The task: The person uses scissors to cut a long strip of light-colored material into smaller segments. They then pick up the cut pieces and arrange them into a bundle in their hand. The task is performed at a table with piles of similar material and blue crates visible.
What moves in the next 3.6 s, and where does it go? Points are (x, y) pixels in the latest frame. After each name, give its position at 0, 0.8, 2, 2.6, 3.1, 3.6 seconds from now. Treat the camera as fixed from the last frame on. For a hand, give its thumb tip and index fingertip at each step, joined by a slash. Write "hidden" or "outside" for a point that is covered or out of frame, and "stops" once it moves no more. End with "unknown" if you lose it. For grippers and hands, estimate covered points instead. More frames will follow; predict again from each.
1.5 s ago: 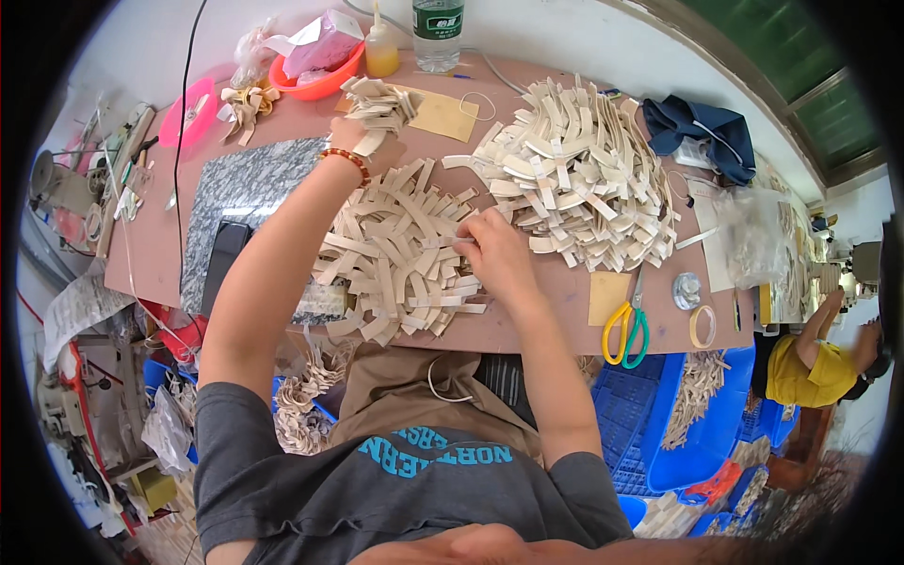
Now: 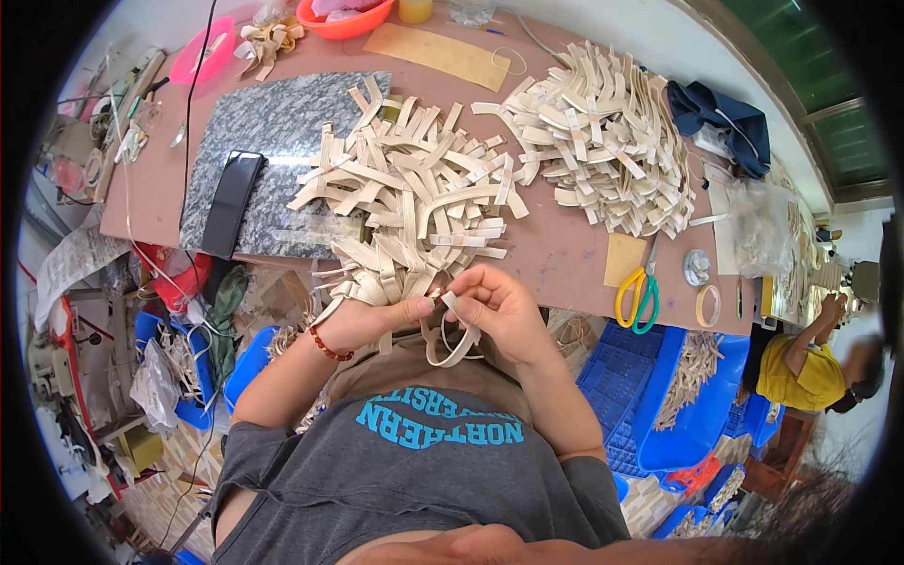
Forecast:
bundle of beige strips: (379, 275) (379, 293) (368, 299) (369, 322) (292, 168) (267, 157)
beige strip with white tab: (455, 339) (450, 369) (445, 299) (426, 355) hidden hidden
beige strip with white tab: hidden hidden hidden hidden (504, 172) (533, 169)
left hand: (429, 306)/(436, 286) (421, 347)/(435, 324) (430, 315)/(440, 302) (415, 390)/(444, 367) (354, 144)/(346, 105) (314, 138)/(321, 124)
right hand: (457, 302)/(452, 293) (440, 349)/(445, 333) (456, 298)/(466, 291) (431, 327)/(443, 315) (492, 187)/(515, 167) (519, 189)/(546, 168)

